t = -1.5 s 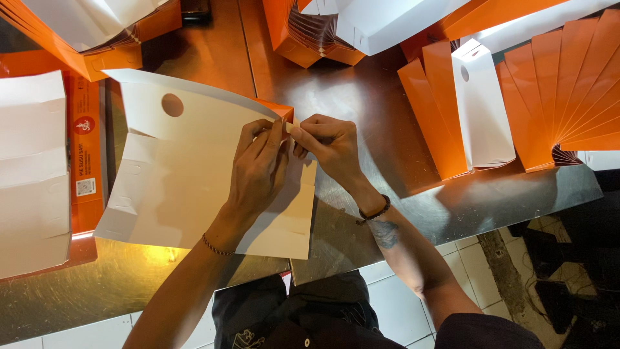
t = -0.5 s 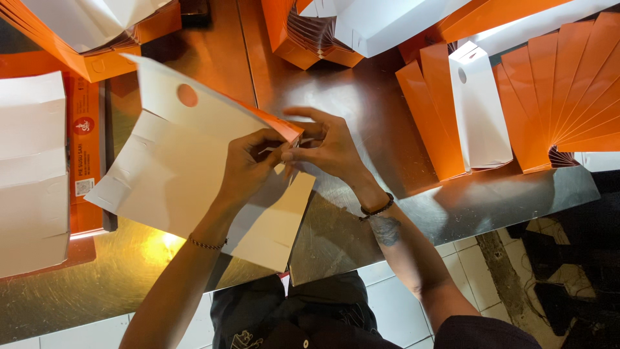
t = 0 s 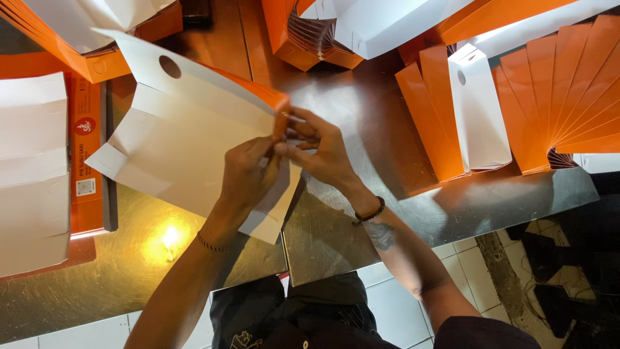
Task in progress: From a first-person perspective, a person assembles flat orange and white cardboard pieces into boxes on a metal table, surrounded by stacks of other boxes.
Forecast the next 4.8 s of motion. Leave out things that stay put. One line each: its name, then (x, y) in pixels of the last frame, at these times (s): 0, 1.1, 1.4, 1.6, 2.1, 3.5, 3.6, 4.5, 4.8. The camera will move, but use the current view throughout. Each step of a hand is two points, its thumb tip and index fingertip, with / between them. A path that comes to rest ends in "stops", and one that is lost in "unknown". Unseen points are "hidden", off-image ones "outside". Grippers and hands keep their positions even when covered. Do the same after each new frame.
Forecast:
orange and white pie box: (194, 136) (168, 108) (160, 122) (159, 133) (178, 96) (186, 77) (224, 67) (165, 85) (184, 49)
left hand: (283, 151)/(280, 151) (256, 130)/(259, 127) (262, 137)/(254, 128) (266, 145)/(261, 134) (288, 144)/(289, 134) (281, 189)/(291, 150) (316, 190)/(304, 131) (266, 153)/(272, 156) (280, 140)/(285, 137)
right hand: (276, 152)/(283, 111) (292, 144)/(293, 143) (294, 133)/(295, 138) (294, 133)/(293, 140) (293, 136)/(294, 149) (283, 152)/(292, 98) (298, 135)/(308, 98) (285, 147)/(293, 128) (297, 130)/(297, 125)

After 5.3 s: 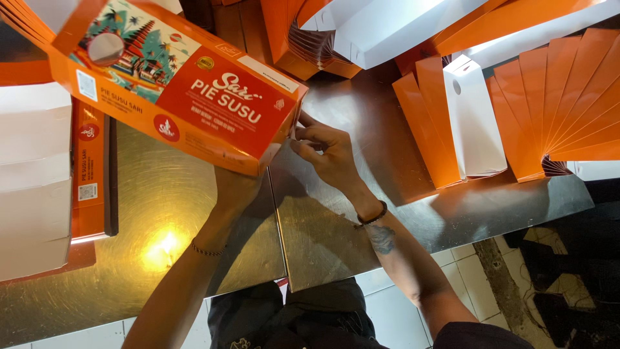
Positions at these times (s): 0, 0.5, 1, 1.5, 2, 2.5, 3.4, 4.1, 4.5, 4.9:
orange and white pie box: (179, 87) (188, 109) (201, 135) (203, 113) (264, 54) (213, 141) (204, 128) (204, 135) (206, 157) (206, 157)
left hand: (281, 149)/(272, 136) (267, 165)/(252, 131) (264, 161)/(267, 143) (278, 159)/(284, 152) (263, 145)/(263, 139) (274, 152)/(281, 149) (274, 154)/(280, 131) (281, 152)/(284, 148) (281, 159)/(290, 160) (279, 164)/(285, 150)
right hand: (291, 147)/(287, 141) (284, 154)/(285, 141) (288, 156)/(291, 147) (301, 147)/(310, 134) (287, 183)/(308, 106) (291, 144)/(287, 122) (291, 146)/(291, 148) (281, 162)/(289, 155) (280, 176)/(299, 163) (275, 180)/(289, 135)

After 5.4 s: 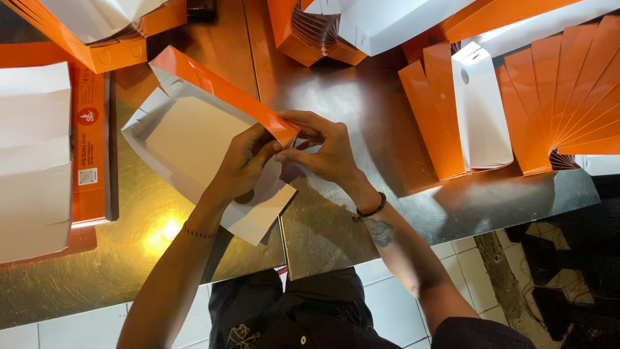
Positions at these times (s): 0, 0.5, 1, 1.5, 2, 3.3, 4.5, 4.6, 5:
orange and white pie box: (205, 141) (204, 142) (221, 134) (212, 115) (207, 133) (193, 123) (201, 129) (201, 131) (208, 131)
left hand: (279, 145)/(289, 137) (279, 149)/(284, 138) (298, 163)/(295, 136) (288, 152)/(291, 130) (276, 142)/(275, 149) (269, 144)/(271, 136) (276, 147)/(278, 148) (277, 149)/(276, 153) (289, 151)/(279, 159)
right hand: (278, 162)/(283, 118) (278, 160)/(279, 117) (290, 142)/(299, 108) (279, 152)/(284, 120) (293, 129)/(292, 111) (274, 151)/(268, 139) (279, 148)/(280, 144) (278, 149)/(278, 145) (281, 152)/(294, 138)

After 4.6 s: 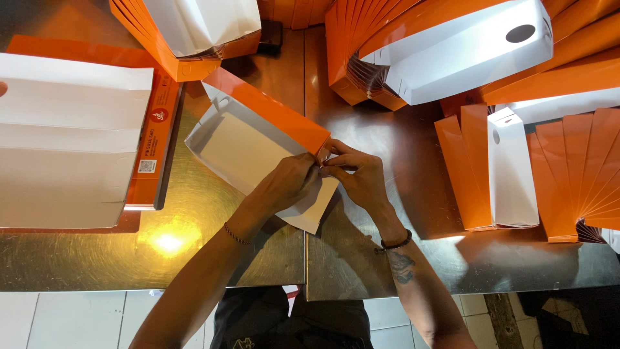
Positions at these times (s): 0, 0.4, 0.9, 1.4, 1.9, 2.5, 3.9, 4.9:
orange and white pie box: (257, 143) (263, 144) (309, 88) (358, 80) (259, 87) (250, 95) (276, 97) (264, 109)
left hand: (319, 171)/(316, 175) (332, 174)/(320, 180) (329, 221)/(347, 155) (315, 144)/(312, 146) (308, 149)/(298, 152) (307, 158)/(302, 160) (329, 167)/(331, 155) (322, 169)/(325, 157)
right hand: (321, 171)/(322, 167) (322, 175)/(336, 164) (350, 155)/(369, 125) (378, 146)/(406, 133) (315, 194)/(327, 164) (329, 177)/(339, 167) (332, 167)/(334, 160) (329, 167)/(345, 166)

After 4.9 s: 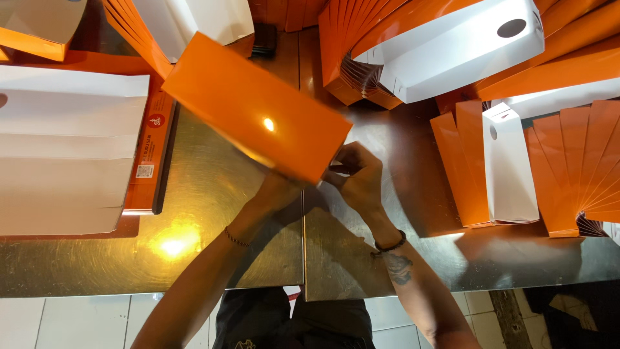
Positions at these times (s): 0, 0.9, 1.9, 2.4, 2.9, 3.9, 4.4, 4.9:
orange and white pie box: (257, 111) (326, 88) (283, 124) (351, 151) (363, 144) (368, 179) (272, 107) (302, 32)
left hand: (316, 169)/(320, 157) (296, 136)/(289, 104) (322, 193)/(316, 188) (333, 222)/(314, 130) (327, 207)/(332, 173) (338, 203)/(352, 167) (266, 146)/(285, 139) (317, 177)/(314, 168)
right hand: (323, 167)/(339, 165) (367, 143)/(378, 121) (312, 183)/(325, 183) (352, 153)/(352, 159) (332, 172)/(350, 175) (354, 153)/(334, 154) (300, 210)/(301, 194) (287, 139)/(295, 155)

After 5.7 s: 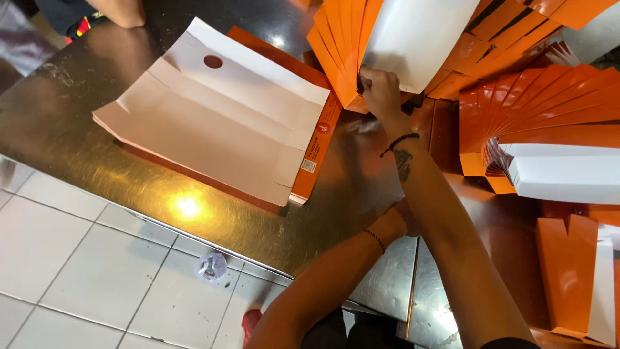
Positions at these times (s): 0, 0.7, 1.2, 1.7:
flat orange and white box blank: (215, 114) (215, 114) (215, 95) (305, 24)
left hand: (433, 192)/(430, 219) (445, 228)/(436, 226) (443, 226)/(438, 225) (446, 232)/(448, 245)
right hand: (359, 73)/(366, 87) (249, 196)/(257, 160) (254, 178)/(260, 176) (400, 39)/(384, 36)

